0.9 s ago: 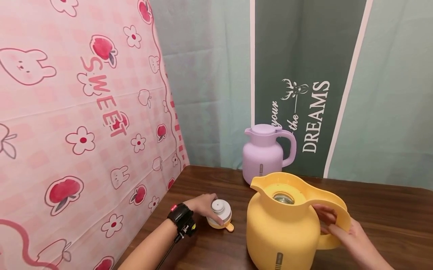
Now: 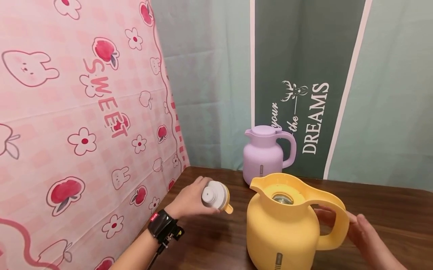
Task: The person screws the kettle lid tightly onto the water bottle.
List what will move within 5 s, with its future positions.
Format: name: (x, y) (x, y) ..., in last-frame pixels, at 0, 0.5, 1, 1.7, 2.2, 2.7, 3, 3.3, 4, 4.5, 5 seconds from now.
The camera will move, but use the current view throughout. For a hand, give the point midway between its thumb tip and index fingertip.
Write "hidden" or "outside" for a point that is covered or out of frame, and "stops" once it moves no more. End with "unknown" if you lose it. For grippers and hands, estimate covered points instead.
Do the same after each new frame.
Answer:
yellow and white kettle lid: (216, 196) (216, 161) (253, 160) (274, 164) (289, 177) (287, 181) (284, 182) stops
left hand: (221, 198) (220, 164) (258, 162) (274, 169) (265, 198) (277, 213) stops
right hand: (346, 214) (347, 178) (283, 160) (291, 155) (300, 174) (296, 182) (293, 186) (294, 190) (289, 183) (285, 187) (279, 189)

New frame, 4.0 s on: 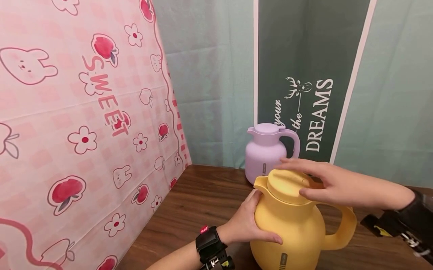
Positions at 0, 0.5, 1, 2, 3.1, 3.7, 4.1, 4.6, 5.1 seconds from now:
right hand: (294, 182) (289, 186) (284, 189) (285, 189) (288, 188) (288, 191) (285, 190) (289, 189) (287, 186)

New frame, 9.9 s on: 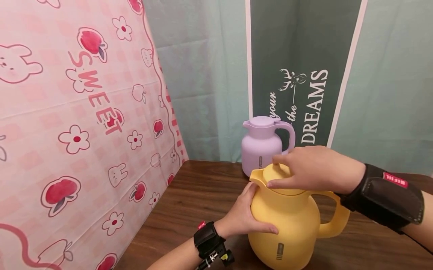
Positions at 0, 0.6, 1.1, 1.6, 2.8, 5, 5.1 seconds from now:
yellow and white kettle lid: (282, 175) (283, 176) (281, 177) (280, 177) (282, 176) (314, 166) (316, 165)
yellow thermos kettle: (284, 218) (284, 218) (283, 218) (283, 218) (285, 220) (310, 208) (312, 206)
left hand: (278, 204) (278, 204) (277, 205) (278, 204) (281, 205) (286, 229) (288, 227)
right hand: (279, 182) (276, 184) (276, 185) (274, 182) (278, 173) (322, 233) (319, 232)

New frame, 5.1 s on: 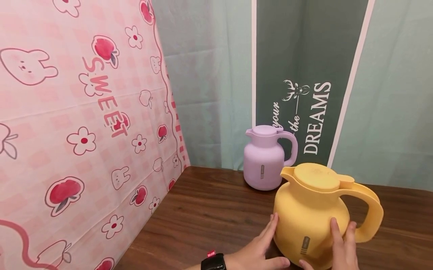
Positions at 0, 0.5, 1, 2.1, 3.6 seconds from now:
yellow and white kettle lid: (317, 176) (324, 170) (330, 162) (336, 146) (338, 134)
yellow thermos kettle: (312, 218) (318, 209) (324, 200) (328, 181) (330, 165)
left hand: (287, 238) (296, 227) (306, 215) (300, 209) (295, 215)
right hand: (319, 244) (325, 229) (334, 217) (341, 192) (344, 173)

